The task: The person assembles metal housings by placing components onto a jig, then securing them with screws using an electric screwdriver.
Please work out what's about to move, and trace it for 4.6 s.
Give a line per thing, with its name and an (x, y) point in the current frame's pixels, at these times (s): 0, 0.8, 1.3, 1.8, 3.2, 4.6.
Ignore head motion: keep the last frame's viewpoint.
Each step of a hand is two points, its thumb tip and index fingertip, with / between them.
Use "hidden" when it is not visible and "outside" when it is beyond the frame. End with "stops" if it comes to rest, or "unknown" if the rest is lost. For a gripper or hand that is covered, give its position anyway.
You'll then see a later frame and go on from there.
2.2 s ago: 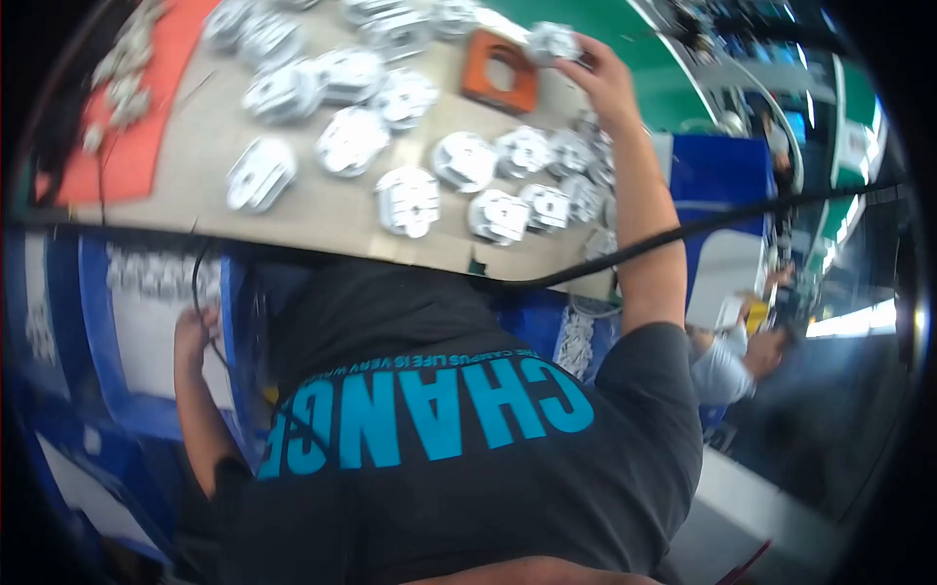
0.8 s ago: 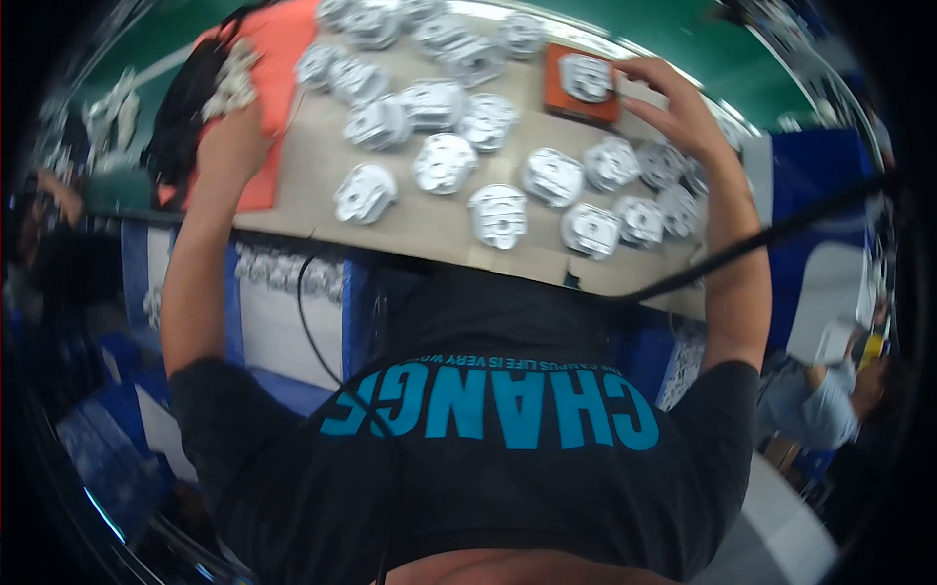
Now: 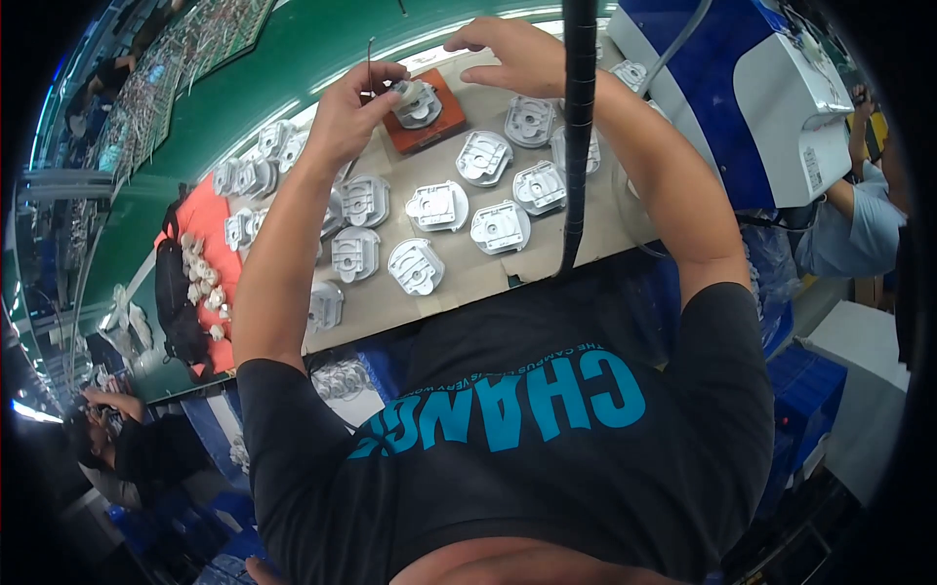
small wired motor: (401, 94) (413, 93) (420, 90) (425, 90) (433, 89) (425, 89)
electric screwdriver: (403, 6) hidden hidden (428, 29) (402, 58) hidden
left hand: (396, 94)/(400, 74) (424, 98)/(421, 77) (423, 99)/(414, 79) (433, 100)/(427, 82) (436, 109)/(430, 86) (431, 101)/(423, 83)
right hand: (466, 71)/(451, 41) (499, 37)/(492, 6) unknown

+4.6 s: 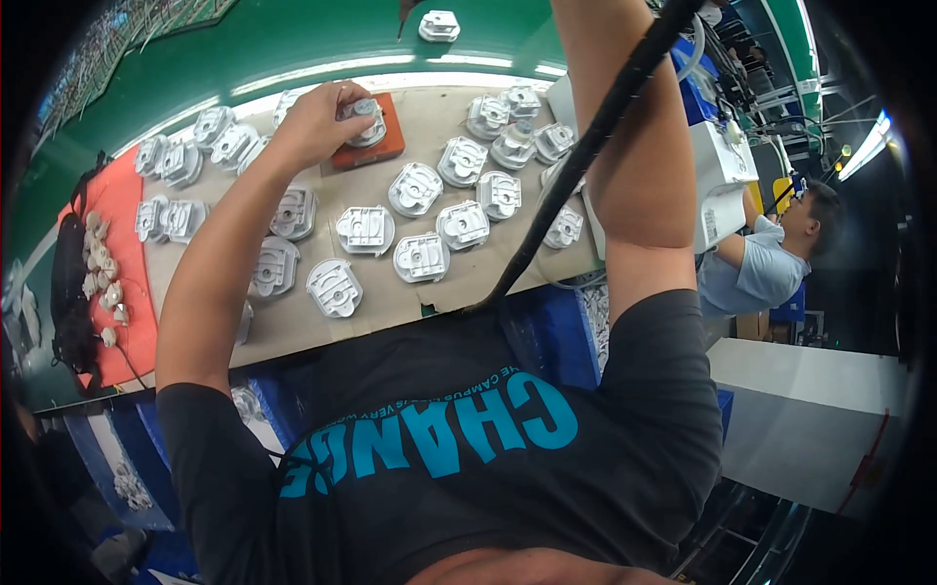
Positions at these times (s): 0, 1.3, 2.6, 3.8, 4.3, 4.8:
white round housing: (366, 126) (191, 462) hidden hidden hidden hidden
white round housing: (438, 26) (432, 18) (381, 118) (348, 136) stops
small wired motor: (365, 108) (188, 471) hidden hidden hidden hidden
small wired motor: hidden hidden hidden (126, 332) (230, 130) (332, 119)
left hand: (369, 121)/(363, 102) (186, 470)/(185, 477) (195, 426)/(195, 446) (137, 334)/(118, 325) (220, 144)/(224, 114) (329, 128)/(343, 103)

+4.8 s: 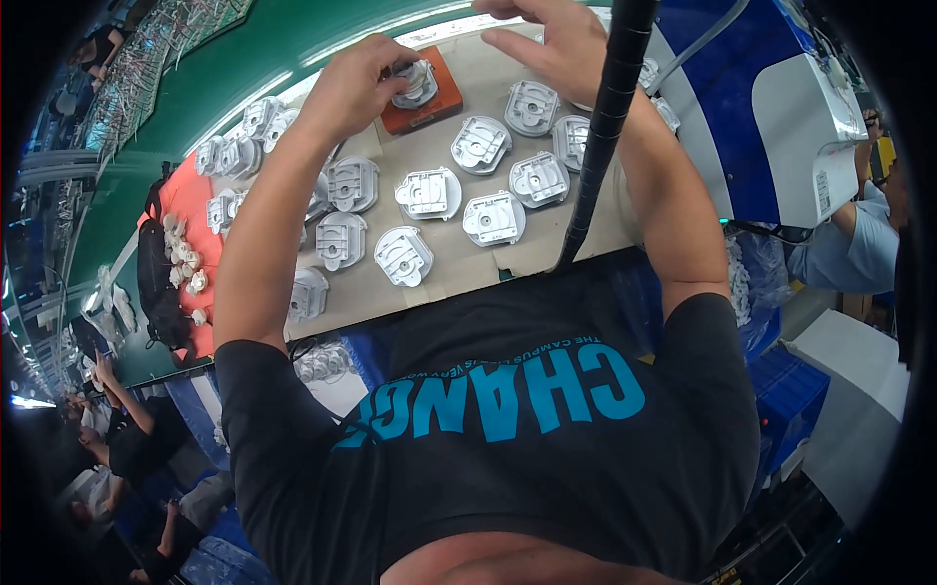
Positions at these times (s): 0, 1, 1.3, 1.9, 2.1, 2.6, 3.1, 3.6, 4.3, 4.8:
white round housing: (414, 85) (414, 85) (414, 85) (414, 85) (414, 85) (414, 85) (414, 85) (414, 85) (415, 83) (350, 87)
small wired motor: (403, 72) (428, 61) (424, 63) (426, 65) (426, 65) (431, 67) (436, 64) (439, 61) (421, 65) (358, 74)
electric screwdriver: hidden hidden (439, 16) (433, 41) (432, 44) (411, 40) (407, 40) (406, 43) outside outside
left hand: (402, 81)/(410, 54) (425, 75)/(424, 55) (423, 75)/(423, 55) (425, 76)/(426, 52) (423, 76)/(424, 52) (429, 87)/(423, 56) (434, 96)/(412, 58) (433, 93)/(412, 54) (428, 74)/(419, 56) (362, 86)/(355, 62)

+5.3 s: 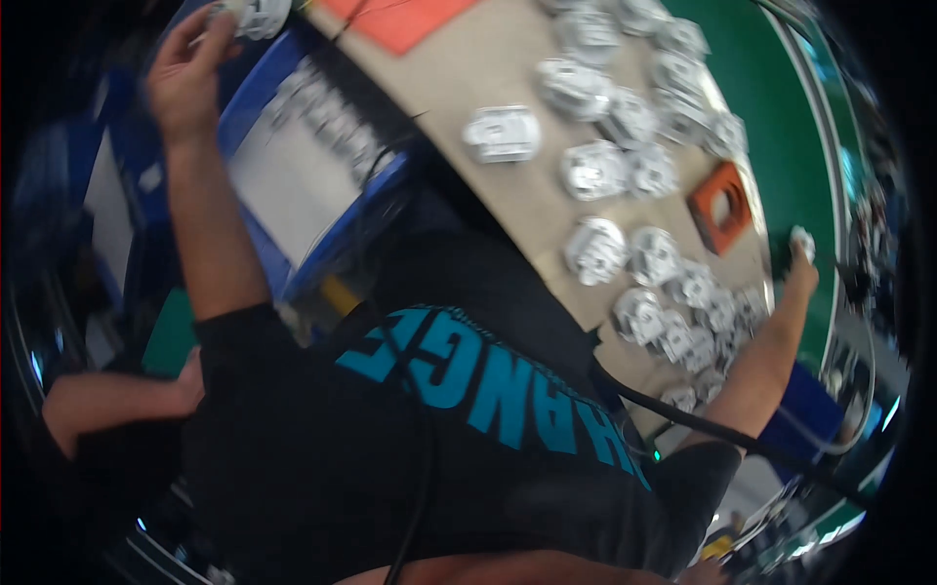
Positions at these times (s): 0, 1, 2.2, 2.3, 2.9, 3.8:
white round housing: (801, 243) (761, 209) (713, 162) (715, 165) (719, 180) (712, 163)
small wired motor: hidden hidden outside outside outside (726, 148)
left hand: (215, 31)/(214, 18) (274, 145)/(266, 166) outside outside outside (724, 160)/(734, 138)
right hand: (791, 233)/(797, 259) (743, 220)/(778, 200) (705, 193)/(741, 149) (702, 186)/(737, 142) (704, 199)/(744, 160) (786, 304)/(794, 294)

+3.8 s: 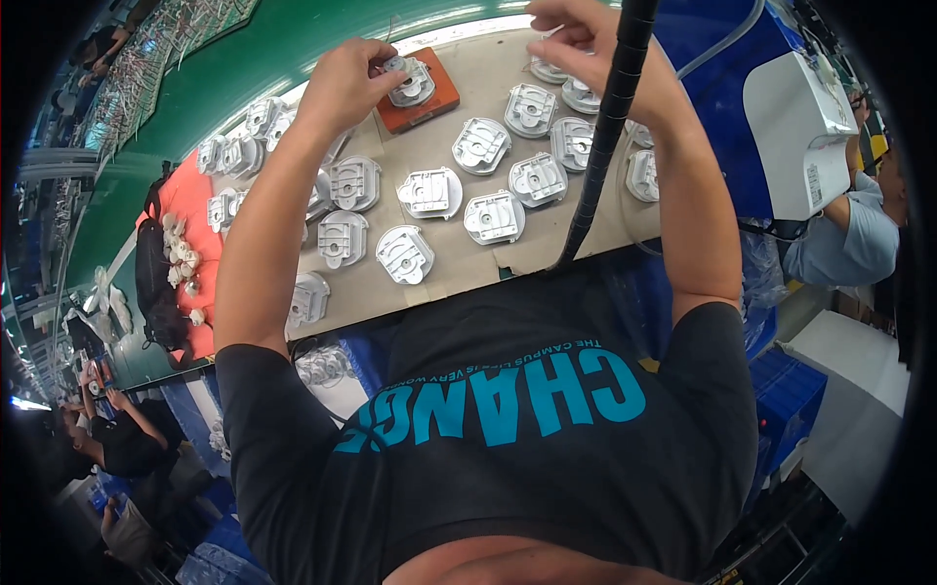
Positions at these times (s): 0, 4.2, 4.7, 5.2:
small wired motor: (395, 67) (427, 70) (423, 67) (413, 70)
electric screwdriver: hidden (366, 68) (358, 81) outside
left hand: (403, 74)/(390, 54) (415, 93)/(405, 65) (412, 93)/(398, 66) (419, 74)/(412, 55)
right hand: (535, 37)/(540, 17) outside outside unknown

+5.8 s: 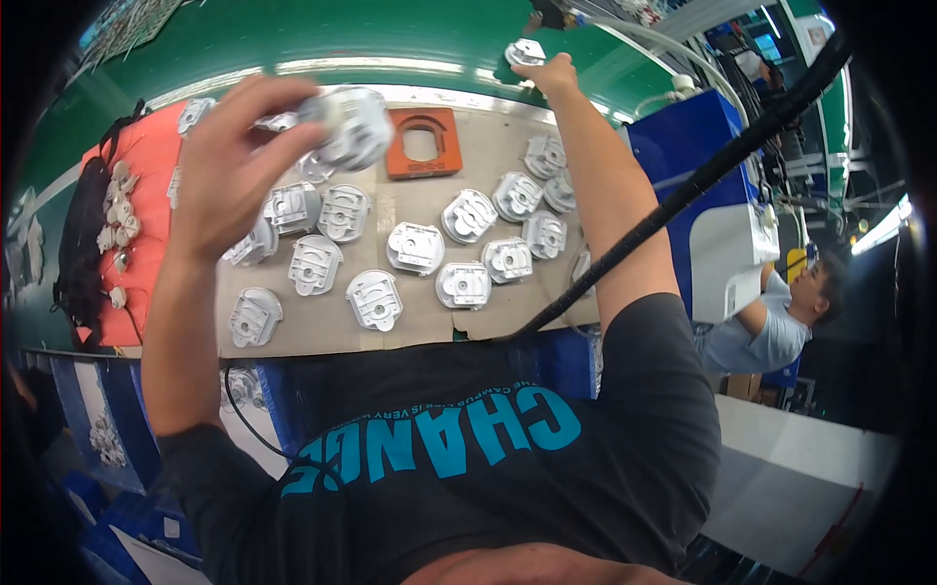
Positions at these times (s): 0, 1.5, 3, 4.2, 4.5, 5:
white round housing: (524, 56) (440, 118) (430, 128) stops
small wired motor: hidden hidden (131, 163) (421, 108) (420, 108) (428, 112)
left hand: (309, 127)/(313, 95) (188, 404)/(190, 421) (126, 172)/(128, 151) (418, 115)/(433, 96) (419, 113)/(435, 96) (426, 118)/(436, 98)
right hand: (510, 69)/(556, 62) (451, 146)/(440, 86) (494, 164)/(475, 109) (543, 151)/(553, 100) (577, 130)/(587, 83) unknown

